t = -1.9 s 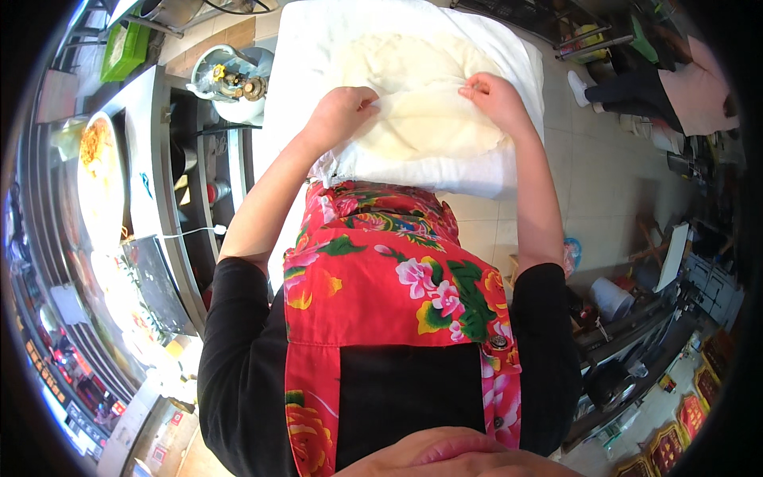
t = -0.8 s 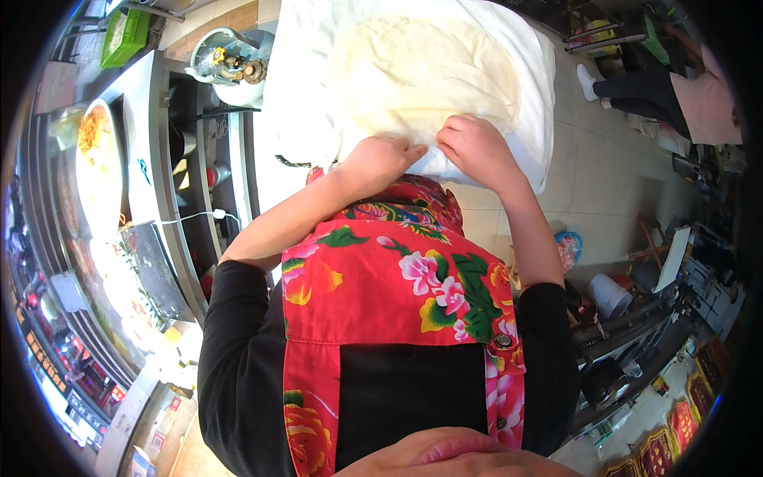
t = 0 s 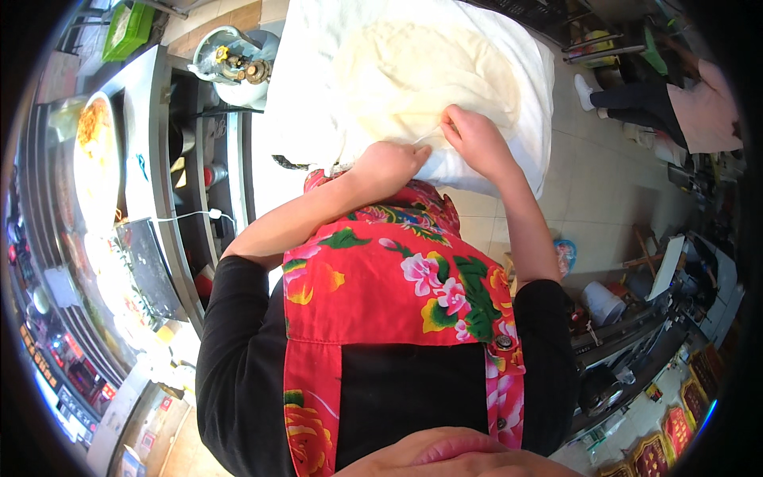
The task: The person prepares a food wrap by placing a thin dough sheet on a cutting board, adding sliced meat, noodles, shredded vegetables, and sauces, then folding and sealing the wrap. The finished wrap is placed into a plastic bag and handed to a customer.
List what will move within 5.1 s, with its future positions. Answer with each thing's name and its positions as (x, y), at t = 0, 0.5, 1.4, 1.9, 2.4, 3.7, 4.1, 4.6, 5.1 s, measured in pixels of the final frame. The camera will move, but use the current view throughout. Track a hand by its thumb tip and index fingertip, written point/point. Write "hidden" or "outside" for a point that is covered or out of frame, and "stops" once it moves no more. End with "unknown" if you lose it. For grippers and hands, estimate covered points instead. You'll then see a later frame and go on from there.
thin round dough sheet: (423, 81) (426, 76) (427, 74) (424, 75) (425, 80) (417, 84) (411, 85) (410, 88) (410, 92)
left hand: (409, 166)/(426, 150) (416, 156)/(421, 136) (389, 103)/(386, 97) (377, 110)/(380, 101) (365, 116)/(371, 103) (433, 175)/(449, 160) (425, 172)/(439, 157) (425, 168)/(434, 154) (428, 139)/(430, 149)
right hand: (446, 125)/(452, 125) (436, 112)/(440, 107) (470, 133)/(475, 126) (480, 125)/(483, 118) (455, 147)/(457, 141) (455, 149)/(455, 146) (441, 150)/(445, 147) (440, 144)/(444, 140) (438, 133)/(443, 131)

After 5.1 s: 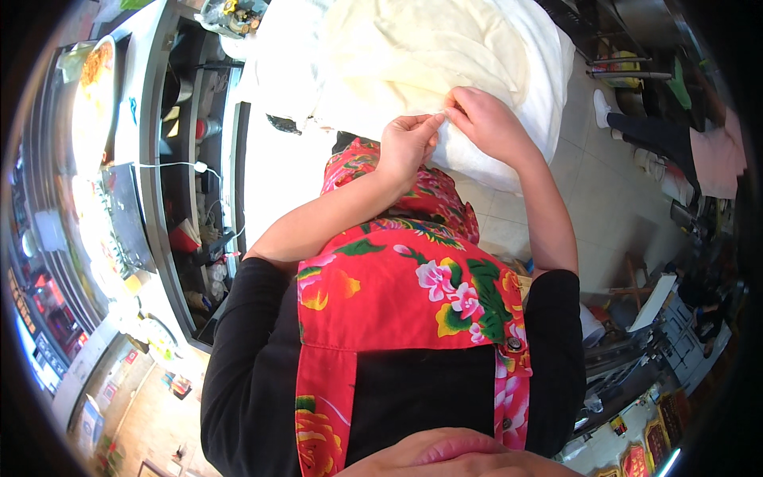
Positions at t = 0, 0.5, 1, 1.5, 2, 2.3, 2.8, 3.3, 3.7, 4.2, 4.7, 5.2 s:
thin round dough sheet: (427, 60) (427, 47) (415, 38) (425, 40) (430, 42) (426, 40) (427, 35) (428, 46) stops
left hand: (439, 116)/(439, 127) (435, 122)/(432, 129) (426, 126)/(421, 131) (401, 93)/(395, 86) (387, 85)/(384, 82) (373, 83)/(372, 76) (377, 67)/(379, 59) (390, 123)/(396, 113) (426, 118)/(430, 123) (429, 116)/(432, 119) (430, 114)/(427, 127) (430, 112)/(426, 128)
right hand: (451, 110)/(457, 109) (443, 95)/(448, 95) (430, 76)/(435, 74) (433, 87)/(439, 83) (466, 109)/(476, 107) (467, 95)/(477, 93) (481, 97)/(493, 97) (461, 101)/(470, 102) (440, 120)/(443, 117) (441, 112)/(445, 114) (443, 95)/(445, 96) (442, 89)/(444, 85)

